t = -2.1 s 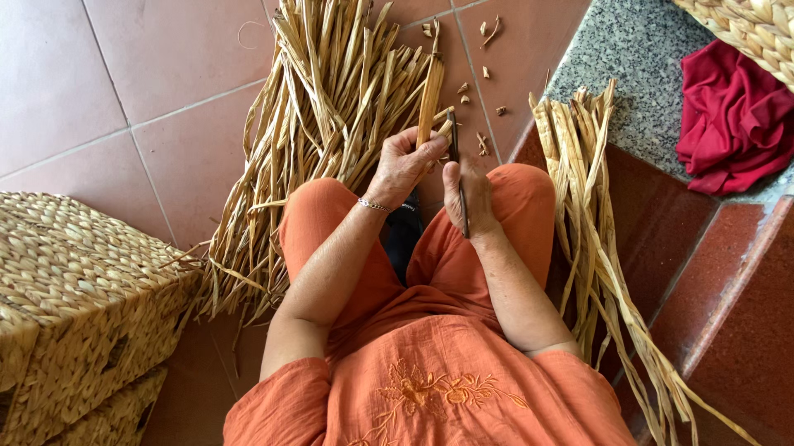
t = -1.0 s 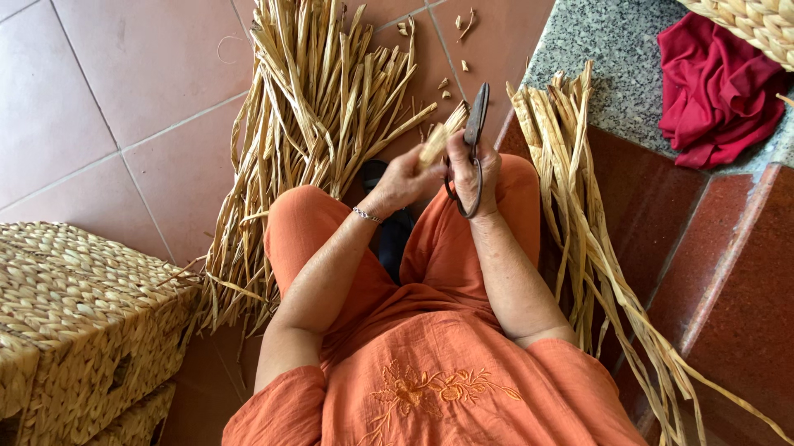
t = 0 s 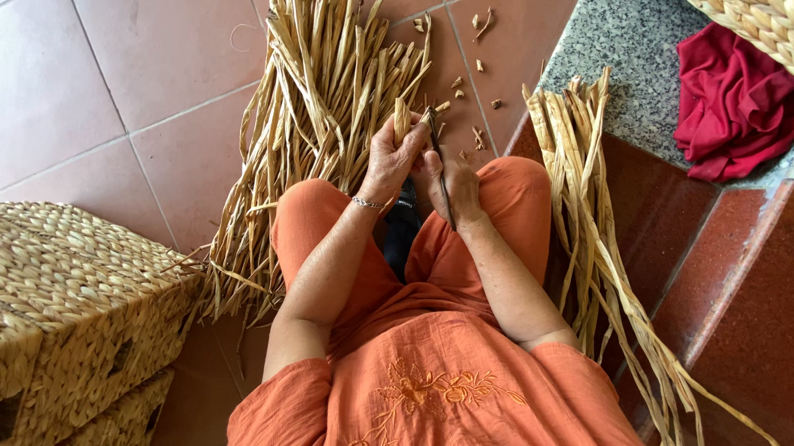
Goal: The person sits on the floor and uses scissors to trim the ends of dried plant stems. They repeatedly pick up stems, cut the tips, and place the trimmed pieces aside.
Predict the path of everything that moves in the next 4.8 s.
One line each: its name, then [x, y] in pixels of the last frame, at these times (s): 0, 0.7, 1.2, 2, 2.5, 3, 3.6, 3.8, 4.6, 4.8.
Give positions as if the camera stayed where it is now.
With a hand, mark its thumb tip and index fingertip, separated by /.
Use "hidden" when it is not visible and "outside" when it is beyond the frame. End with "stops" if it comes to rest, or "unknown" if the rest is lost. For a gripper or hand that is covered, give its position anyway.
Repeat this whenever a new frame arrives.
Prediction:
metal scissors: [439, 161] [437, 164] [436, 162] [463, 149] [468, 149] [464, 145] [467, 136] [447, 160] [442, 163] [440, 166]
small bunch of dried stems: [403, 124] [402, 123] [399, 123] [400, 127] [312, 132] [336, 124] [426, 204] [379, 134] [391, 128] [397, 131]
left hand: [421, 126]/[424, 126] [419, 125]/[420, 133] [419, 127]/[419, 132] [413, 130]/[418, 135] [314, 93]/[325, 100] [347, 109]/[343, 110] [424, 211]/[431, 192] [394, 129]/[394, 117] [412, 126]/[411, 130] [417, 131]/[417, 140]
right hand: [429, 153]/[422, 165] [430, 156]/[428, 164] [432, 153]/[424, 158] [471, 132]/[442, 150] [470, 128]/[451, 142] [461, 128]/[444, 144] [446, 128]/[444, 125] [423, 164]/[419, 158] [427, 147]/[428, 132] [427, 150]/[430, 134]

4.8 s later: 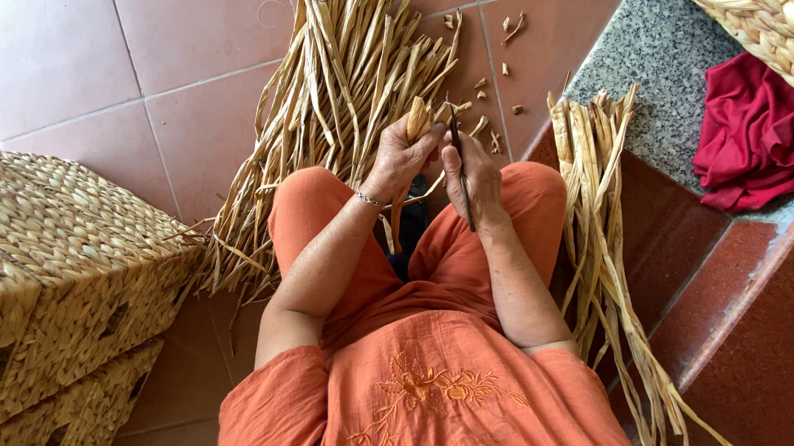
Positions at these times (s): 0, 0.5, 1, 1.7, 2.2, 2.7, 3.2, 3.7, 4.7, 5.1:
metal scissors: [459, 164] [457, 166] [472, 154] [506, 146] [481, 147] [466, 160] [462, 158] [535, 154] [504, 129] [484, 154]
small bunch of dried stems: [419, 124] [419, 124] [421, 124] [387, 178] [422, 110] [421, 118] [419, 116] [432, 128] [442, 157] [408, 115]
left hand: [440, 127]/[437, 135] [440, 127]/[439, 141] [440, 129]/[439, 134] [410, 170]/[404, 169] [448, 109]/[448, 109] [449, 120]/[448, 125] [447, 120]/[446, 126] [448, 132]/[437, 131] [458, 171]/[453, 167] [432, 111]/[434, 100]
right hand: [449, 145]/[452, 130] [450, 152]/[445, 157] [475, 138]/[461, 159] [533, 125]/[487, 138] [483, 131]/[464, 136] [460, 147]/[453, 142] [460, 152]/[446, 152] [571, 143]/[519, 132] [496, 113]/[488, 113] [460, 156]/[454, 154]

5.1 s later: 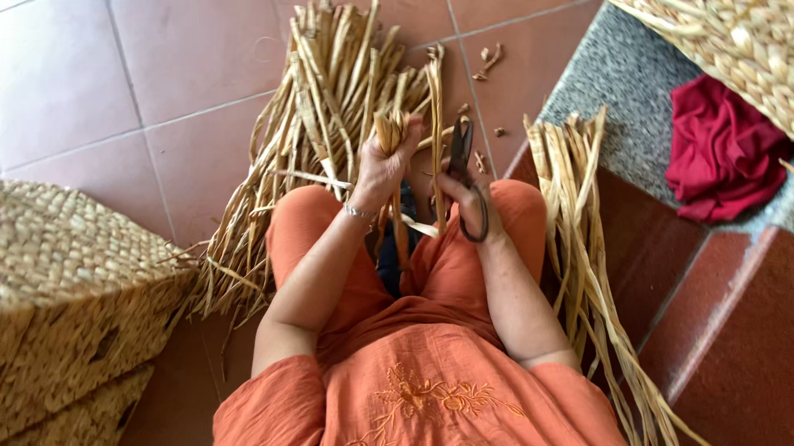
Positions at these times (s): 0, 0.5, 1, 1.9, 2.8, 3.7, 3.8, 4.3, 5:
metal scissors: [465, 173] [441, 183] [435, 191] [433, 189] [445, 169] [552, 163] [570, 162] [702, 153] [485, 298]
small bunch of dried stems: [392, 139] [378, 148] [388, 156] [388, 154] [422, 163] [557, 88] [560, 85] [586, 56] [384, 166]
left hand: [415, 134]/[417, 124] [403, 145]/[404, 140] [412, 158]/[414, 158] [412, 158]/[415, 163] [433, 193]/[430, 140] [392, 192]/[374, 179] [378, 199]/[359, 185] [435, 174]/[494, 164] [349, 56]/[358, 65]
right hand: [443, 175]/[437, 173] [430, 179]/[419, 168] [427, 183]/[424, 178] [425, 182]/[420, 178] [420, 183]/[426, 165] [774, 24]/[752, 30] unknown

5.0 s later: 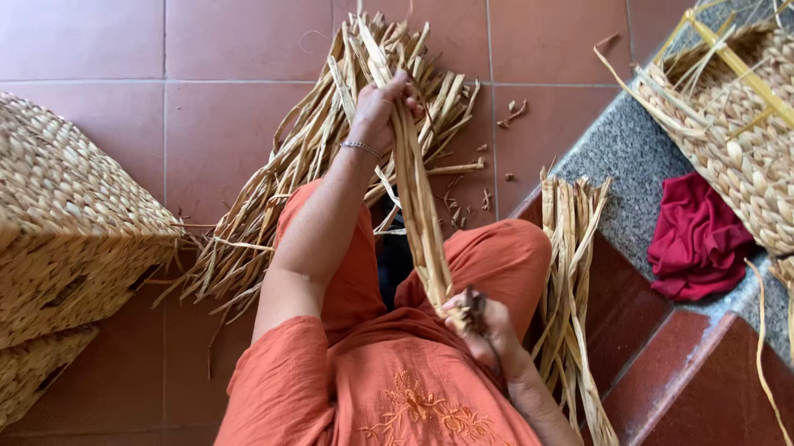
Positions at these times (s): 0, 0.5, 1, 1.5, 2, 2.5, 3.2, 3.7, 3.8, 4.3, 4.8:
metal scissors: [481, 325] [428, 311] [444, 263] [505, 214] [535, 225] [538, 232] [555, 234] [562, 230] [562, 233] [560, 234] [564, 268]
small bunch of dried stems: [412, 180] [373, 147] [375, 146] [425, 175] [441, 180] [442, 192] [447, 202] [448, 211] [450, 217] [434, 262] [433, 268]
left hand: [402, 72]/[407, 82] outside [411, 59]/[413, 64] [462, 165]/[458, 170] [461, 177]/[464, 189] [458, 192]/[451, 205] [469, 200]/[467, 215] [472, 219]/[490, 168] [474, 228]/[496, 181] [472, 286]/[511, 261] [469, 297]/[510, 276]
right hand: [452, 314]/[450, 306] [418, 318]/[411, 306] [426, 279]/[413, 242] [505, 213]/[496, 182] [535, 226]/[519, 197] [539, 230]/[526, 196] [553, 233]/[554, 194] [566, 228]/[540, 210] [566, 229]/[543, 207] [568, 229]/[531, 208] [564, 253]/[526, 245]

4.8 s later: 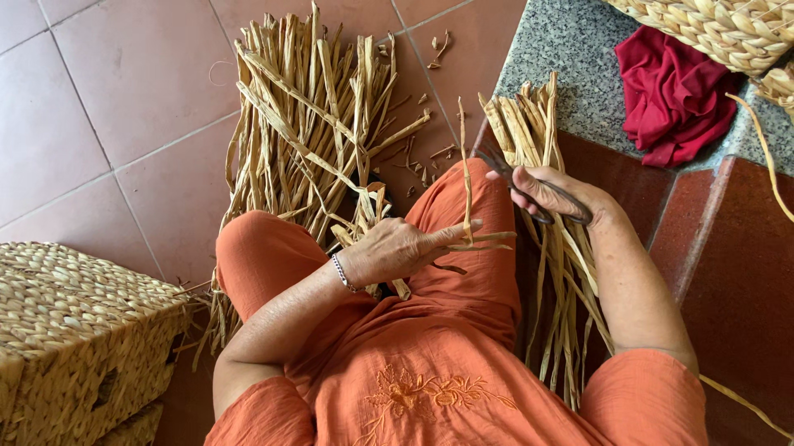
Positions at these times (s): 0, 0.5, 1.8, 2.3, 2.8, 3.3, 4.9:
metal scissors: [531, 186] [514, 174] [472, 184] [458, 183] [479, 149] [429, 163] [611, 264]
small bunch of dried stems: [397, 242] [391, 248] [356, 193] [359, 196] [352, 174] [396, 157] [548, 225]
left hand: [445, 253]/[471, 219] [441, 263]/[468, 223] [347, 181]/[356, 168] [356, 186]/[365, 170] [335, 161]/[347, 150] [392, 168]/[388, 128] [532, 164]/[534, 156]
right hand: [519, 173]/[490, 178] [507, 152]/[475, 172] [483, 178]/[442, 158] [458, 177]/[433, 178] [497, 124]/[454, 138] [404, 169]/[405, 169] [605, 254]/[610, 249]

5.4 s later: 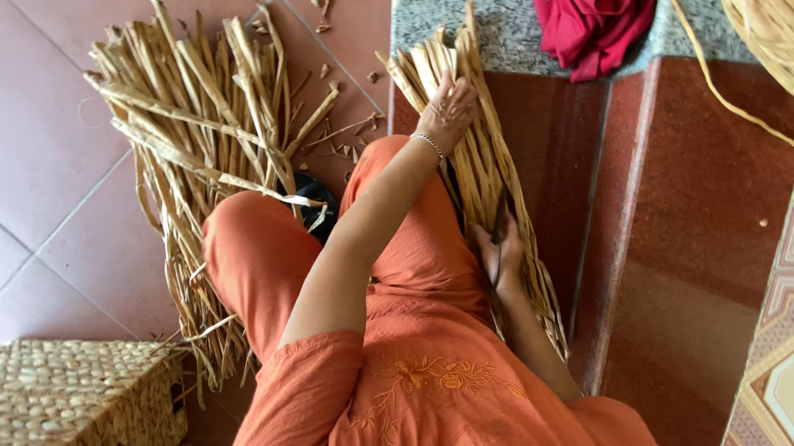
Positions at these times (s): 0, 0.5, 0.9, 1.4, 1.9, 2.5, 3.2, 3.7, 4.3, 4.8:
metal scissors: [499, 235] [482, 160] [494, 143] [476, 119] [352, 149] [339, 149] [341, 121] [322, 162] [319, 167] [320, 169]
large pile of dried stems: [192, 167] [192, 167] [205, 199] [180, 230] [168, 232] stops
long bundle of dried stems: [486, 180] [500, 127] stops
single dried stem: hidden hidden hidden [274, 301] [276, 301] [186, 199] [324, 125] [288, 131] stops
left hand: [456, 123]/[469, 102] [323, 130]/[321, 101] [307, 212]/[296, 188] [237, 286]/[238, 259] [305, 277]/[292, 271] [195, 236]/[192, 225] [316, 155]/[306, 132] [281, 143]/[284, 132] [290, 140]/[275, 134] [280, 138]/[286, 133]
right hand: [476, 228]/[502, 206] [469, 162]/[467, 152] [480, 127]/[477, 134] [462, 111]/[467, 106] [344, 137]/[340, 131] [338, 142]/[319, 132] [314, 132]/[319, 108] [302, 160]/[297, 145] [296, 165]/[299, 154] [300, 166]/[304, 151]

